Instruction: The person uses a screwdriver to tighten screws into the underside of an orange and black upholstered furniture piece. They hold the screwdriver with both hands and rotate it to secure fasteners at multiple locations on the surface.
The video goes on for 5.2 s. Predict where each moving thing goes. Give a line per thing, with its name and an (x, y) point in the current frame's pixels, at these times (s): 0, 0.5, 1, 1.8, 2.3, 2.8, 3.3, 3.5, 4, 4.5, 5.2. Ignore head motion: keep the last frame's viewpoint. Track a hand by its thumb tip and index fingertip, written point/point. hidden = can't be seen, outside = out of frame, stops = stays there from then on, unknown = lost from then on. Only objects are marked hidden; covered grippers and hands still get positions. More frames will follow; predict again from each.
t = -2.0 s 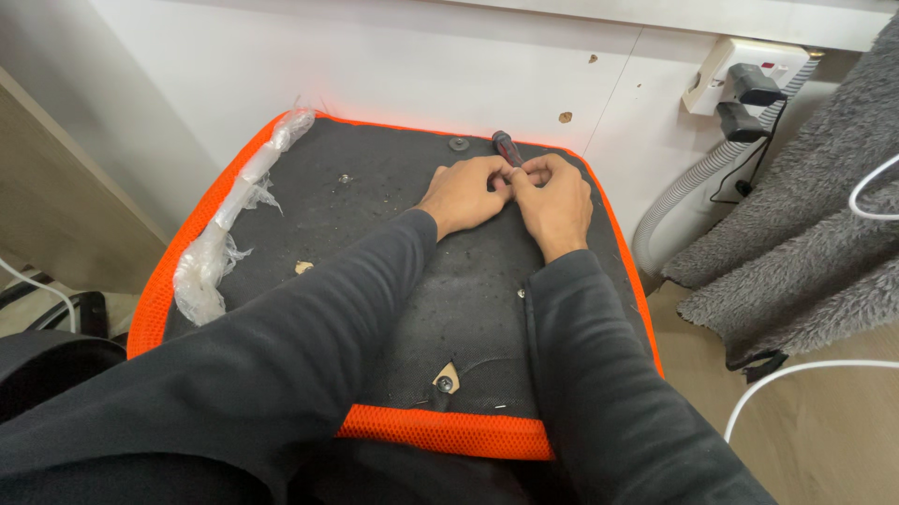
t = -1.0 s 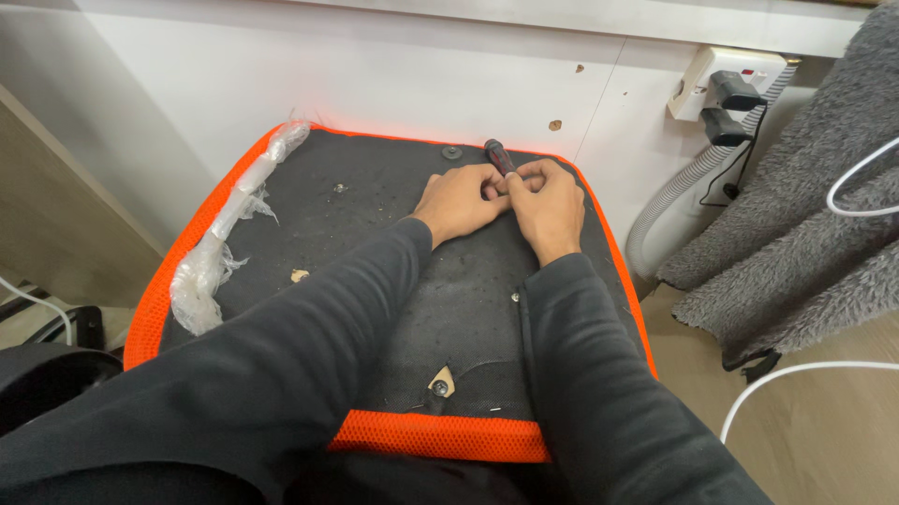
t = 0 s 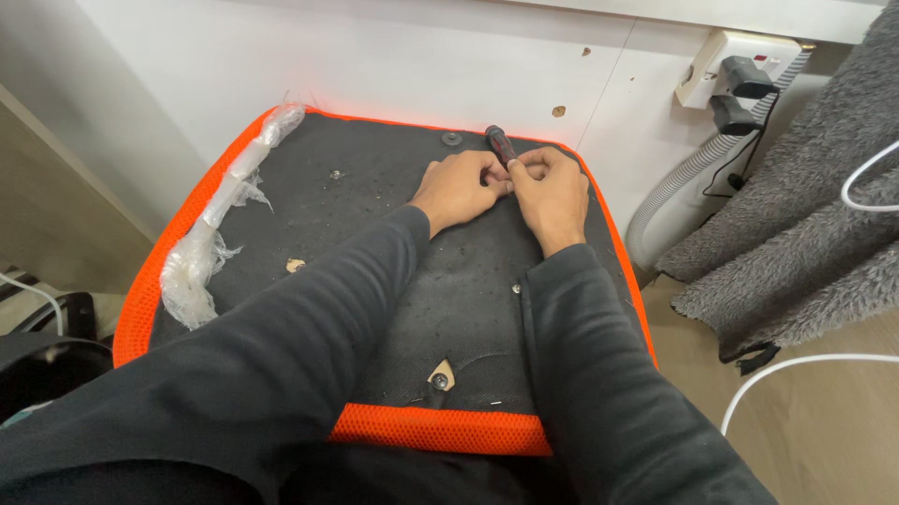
red and black screwdriver: (507, 154) (507, 153) (506, 155) (513, 162) (530, 159) (548, 114) (555, 109) (558, 115) (567, 113) (561, 107) (558, 107)
right hand: (514, 163)/(521, 165) (517, 162)/(519, 164) (517, 164)/(522, 166) (522, 190)/(534, 169) (536, 170)/(553, 156) (524, 143)/(554, 114) (526, 142)/(553, 116) (527, 141)/(548, 122) (538, 133)/(561, 118) (534, 132)/(558, 115) (530, 134)/(552, 117)

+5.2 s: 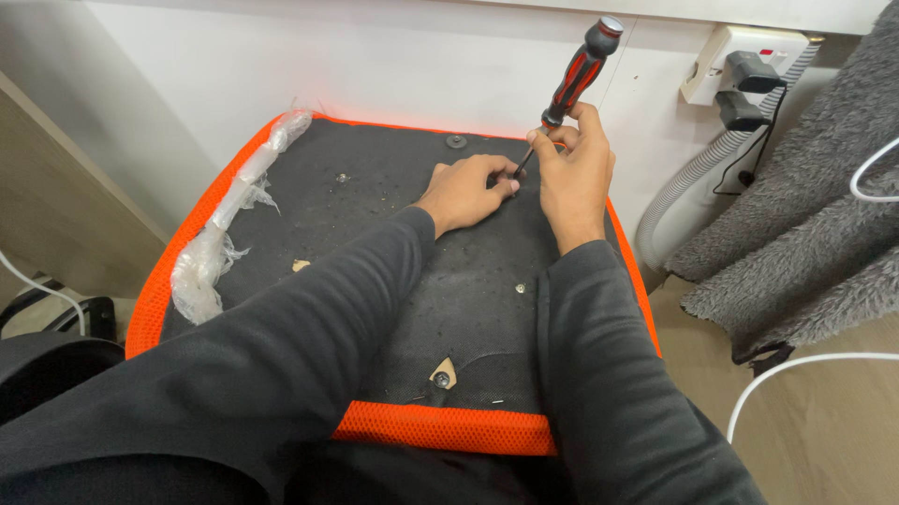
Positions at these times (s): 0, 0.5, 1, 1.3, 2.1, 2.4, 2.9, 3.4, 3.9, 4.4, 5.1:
red and black screwdriver: (560, 107) (542, 105) (531, 101) (541, 99) (550, 107) (566, 100) (554, 134) (549, 129) (544, 129) (516, 136) (497, 119)
small black screw: (511, 175) (512, 175) (517, 171) (518, 175) (512, 183) (513, 184) (512, 176) (512, 176) (499, 169) (441, 115) (395, 171)
left hand: (514, 186)/(516, 175) (518, 185)/(511, 183) (518, 177)/(516, 181) (518, 188)/(509, 184) (515, 194)/(499, 198) (515, 194)/(507, 192) (515, 190)/(500, 192) (521, 191)/(507, 179) (513, 180)/(497, 180) (457, 114)/(442, 125) (412, 185)/(408, 172)
right hand: (533, 134)/(555, 117) (521, 132)/(550, 109) (517, 132)/(527, 122) (520, 136)/(531, 124) (549, 145)/(577, 105) (549, 139)/(589, 96) (533, 146)/(563, 139) (531, 145)/(556, 140) (526, 147)/(548, 137) (505, 156)/(523, 153) (490, 135)/(499, 141)

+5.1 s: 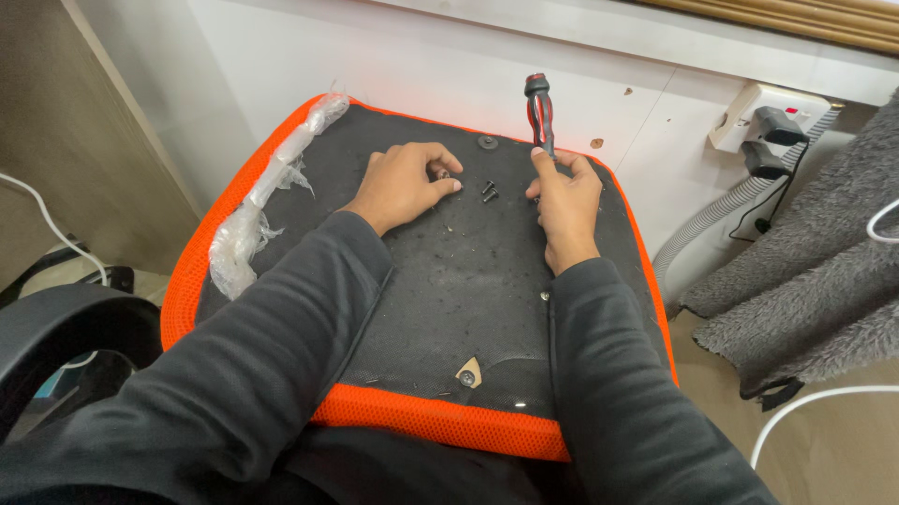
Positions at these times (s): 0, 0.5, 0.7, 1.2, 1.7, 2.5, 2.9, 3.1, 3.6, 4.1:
red and black screwdriver: (544, 137) (540, 139) (548, 141) (553, 142) (551, 119) (444, 52) (412, 65) (393, 86) (395, 87) (410, 86)
left hand: (457, 188)/(454, 176) (460, 202)/(460, 194) (474, 209)/(471, 184) (502, 199)/(499, 177) (502, 202)/(499, 181) (409, 148)/(409, 122) (390, 139)/(393, 129) (382, 152)/(385, 142) (376, 157)/(384, 140) (358, 168)/(372, 136)
right hand: (536, 151)/(542, 158) (527, 152)/(539, 155) (538, 149)/(545, 155) (538, 153)/(551, 158) (543, 124)/(546, 129) (433, 74)/(442, 60) (398, 87)/(404, 75) (379, 106)/(389, 89) (375, 108)/(393, 90) (388, 104)/(405, 86)

